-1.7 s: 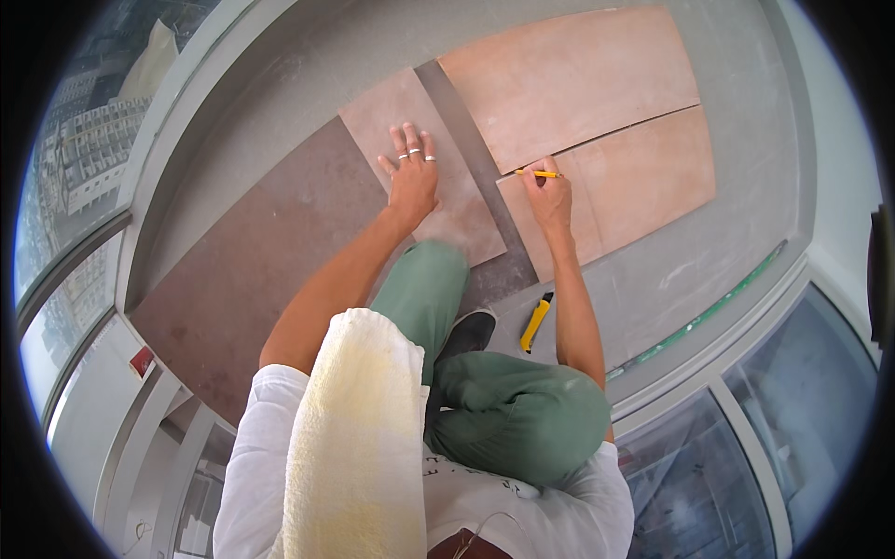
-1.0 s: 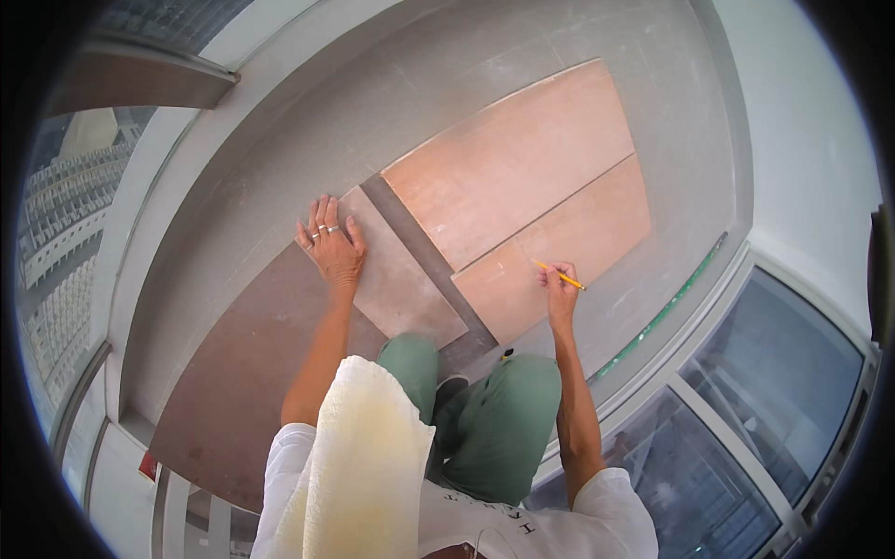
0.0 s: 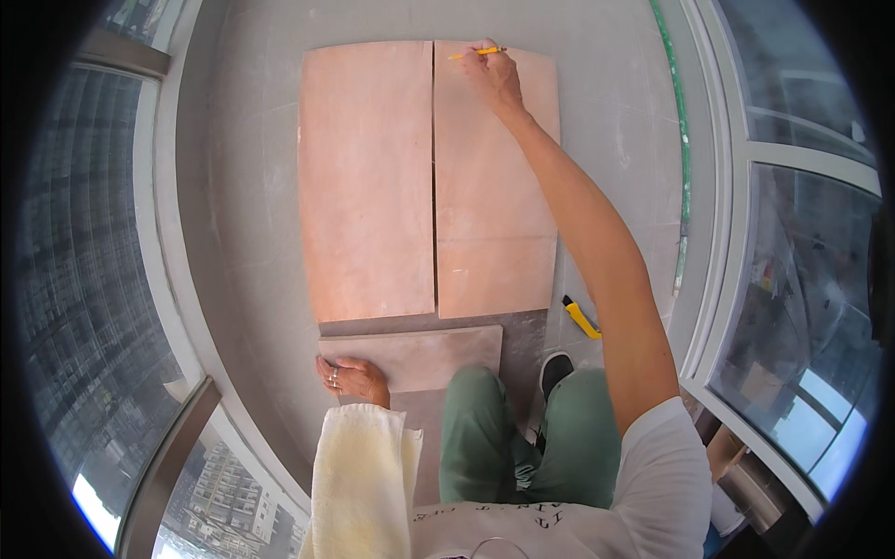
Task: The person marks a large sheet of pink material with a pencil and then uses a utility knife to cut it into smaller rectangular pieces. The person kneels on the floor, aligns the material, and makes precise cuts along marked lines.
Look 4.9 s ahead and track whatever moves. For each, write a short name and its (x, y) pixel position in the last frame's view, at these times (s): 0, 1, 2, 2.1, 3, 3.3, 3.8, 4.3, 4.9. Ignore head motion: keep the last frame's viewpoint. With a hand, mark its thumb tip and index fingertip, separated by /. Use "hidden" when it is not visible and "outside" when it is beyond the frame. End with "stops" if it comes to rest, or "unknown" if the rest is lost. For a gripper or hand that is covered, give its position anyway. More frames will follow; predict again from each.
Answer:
yellow pencil: (478, 53) (431, 19) (439, 10) (437, 11) (436, 12) (497, 47) (735, 427) (767, 474) (451, 139)
right hand: (468, 53)/(467, 55) (424, 30)/(433, 33) (434, 21)/(439, 22) (434, 20)/(437, 20) (431, 22)/(437, 22) (482, 52)/(482, 48) (735, 461)/(788, 464) (781, 462)/(782, 452) (445, 146)/(445, 140)

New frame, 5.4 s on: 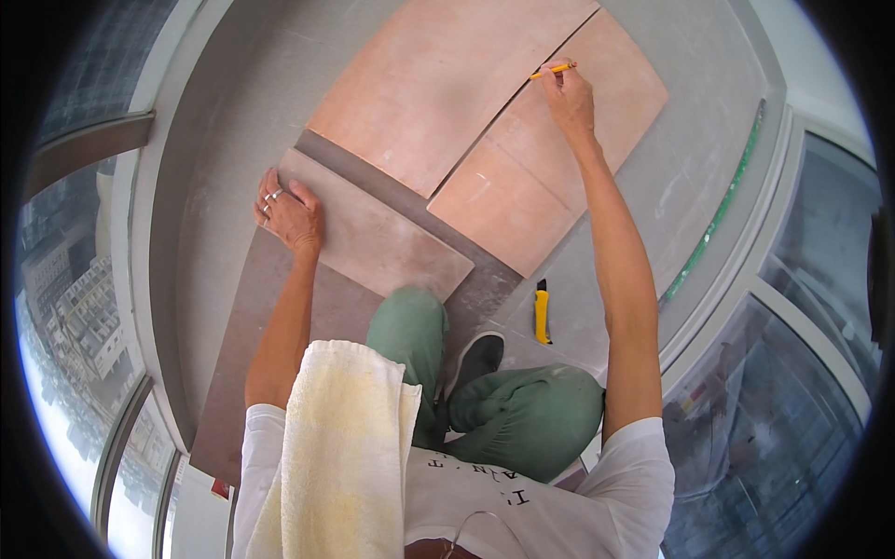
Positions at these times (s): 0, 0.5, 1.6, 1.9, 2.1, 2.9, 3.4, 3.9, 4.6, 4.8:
left hand: (294, 183)/(273, 172) (295, 182)/(272, 170) (292, 178)/(271, 167) (290, 175)/(269, 165) (293, 172)/(271, 160) (281, 164)/(263, 152) (281, 158)/(263, 145) (281, 161)/(262, 149) (291, 167)/(270, 155) (294, 171)/(273, 159)

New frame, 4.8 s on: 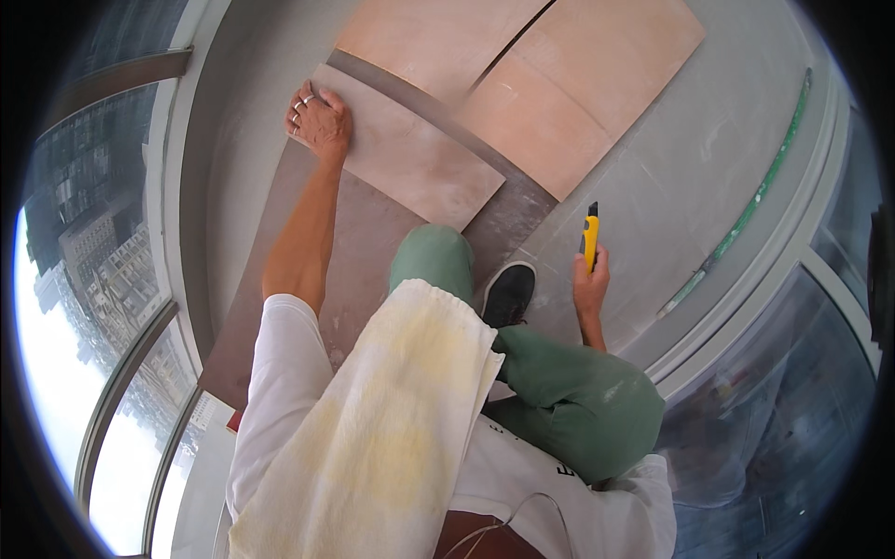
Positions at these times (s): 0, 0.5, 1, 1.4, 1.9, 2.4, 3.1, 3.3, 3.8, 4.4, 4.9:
yellow utility knife: (590, 239) (495, 173) (370, 74) (362, 74) (355, 72) (355, 73) (369, 82) (389, 93) (429, 117) (481, 154) (512, 178)
right hand: (576, 254)/(590, 244) (491, 193)/(493, 179) (370, 80)/(376, 74) (369, 83)/(374, 68) (364, 82)/(368, 66) (366, 85)/(367, 67) (384, 94)/(383, 78) (400, 103)/(400, 87) (443, 134)/(443, 114) (495, 174)/(492, 151) (525, 198)/(522, 178)

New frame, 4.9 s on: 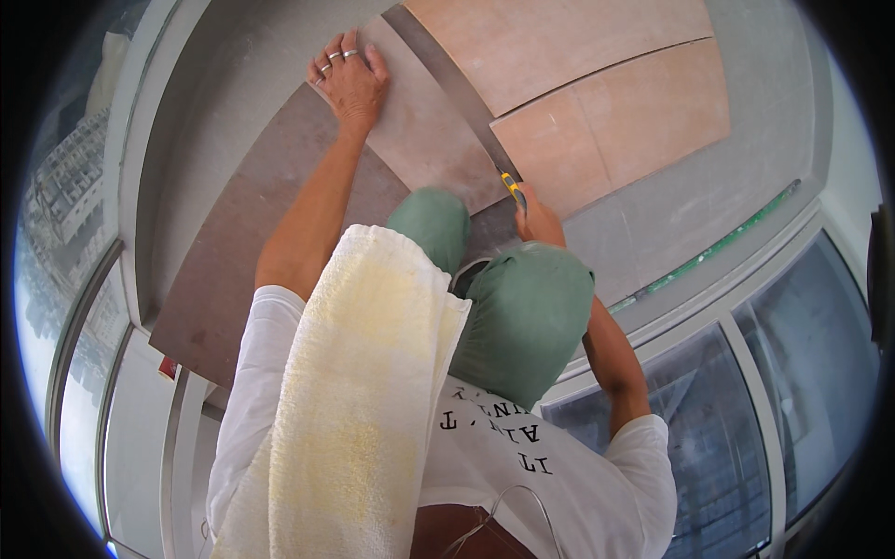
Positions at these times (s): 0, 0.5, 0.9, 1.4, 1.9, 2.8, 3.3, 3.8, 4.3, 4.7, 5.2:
yellow utility knife: (515, 191) (525, 205) (437, 63) (411, 39) (410, 37) (404, 33) (440, 77) (472, 122) (494, 154) (518, 196) (530, 204)
right hand: (519, 211)/(521, 191) (530, 223)/(528, 201) (443, 78)/(446, 60) (417, 51)/(422, 33) (418, 48)/(423, 31) (413, 50)/(420, 34) (452, 96)/(457, 82) (478, 140)/(482, 120) (501, 176)/(504, 154) (521, 217)/(524, 197) (535, 220)/(538, 201)

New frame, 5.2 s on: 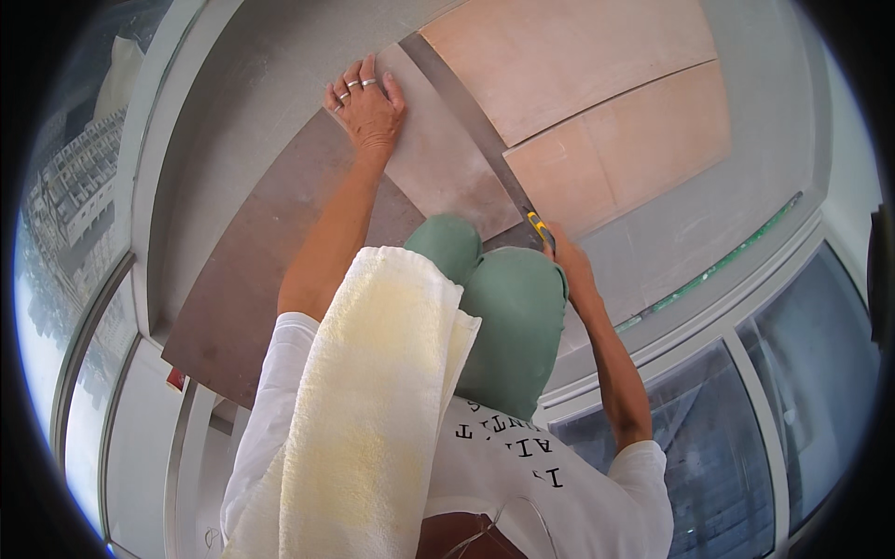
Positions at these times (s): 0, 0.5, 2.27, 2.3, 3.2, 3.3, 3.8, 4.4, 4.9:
yellow utility knife: (541, 229) (429, 65) (471, 126) (471, 128) (525, 221) (527, 226) (534, 243) (501, 234) (541, 270)
small rectangular pink board: (429, 148) (429, 148) (429, 148) (429, 148) (429, 148) (429, 148) (429, 148) (428, 171) (478, 222)
left hand: (387, 75)/(369, 55) (386, 78)/(369, 59) (387, 76)/(369, 57) (387, 76)/(369, 57) (384, 74)/(366, 55) (383, 74)/(364, 55) (381, 69)/(360, 50) (357, 76)/(331, 61) (444, 164)/(406, 124)
right hand: (546, 245)/(548, 226) (436, 83)/(443, 65) (481, 146)/(481, 127) (482, 149)/(482, 130) (530, 241)/(532, 221) (531, 247)/(534, 226) (536, 255)/(541, 242) (490, 244)/(496, 230) (529, 283)/(534, 272)

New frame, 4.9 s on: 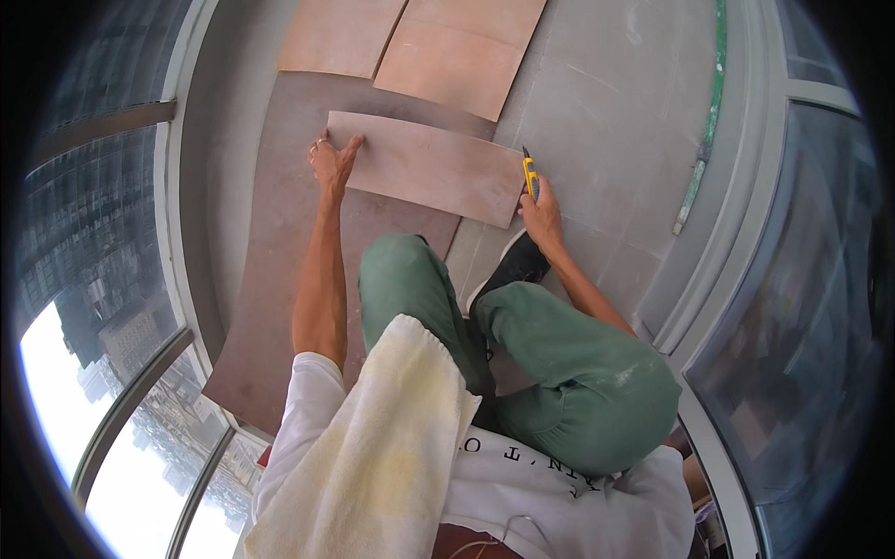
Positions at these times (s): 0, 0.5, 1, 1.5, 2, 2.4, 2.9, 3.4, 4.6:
yellow utility knife: (530, 175) (532, 186) (531, 186) (533, 186) (533, 187) (534, 185) (490, 138) (431, 124) (463, 133)
small rectangular pink board: (425, 166) (428, 171) (430, 166) (432, 164) (435, 162) (435, 159) (426, 152) (409, 143) (409, 143)
left hand: (361, 138)/(323, 134) (369, 140)/(329, 129) (365, 140)/(326, 129) (365, 139)/(326, 128) (366, 139)/(327, 128) (360, 122)/(327, 129) (366, 124)/(335, 129) (373, 129)/(340, 130) (376, 125)/(344, 126)
right hand: (526, 196)/(529, 185) (528, 201)/(529, 195) (527, 200)/(527, 191) (528, 199)/(528, 191) (528, 202)/(528, 192) (530, 202)/(529, 192) (493, 143)/(500, 140) (433, 126)/(446, 125) (468, 138)/(476, 130)

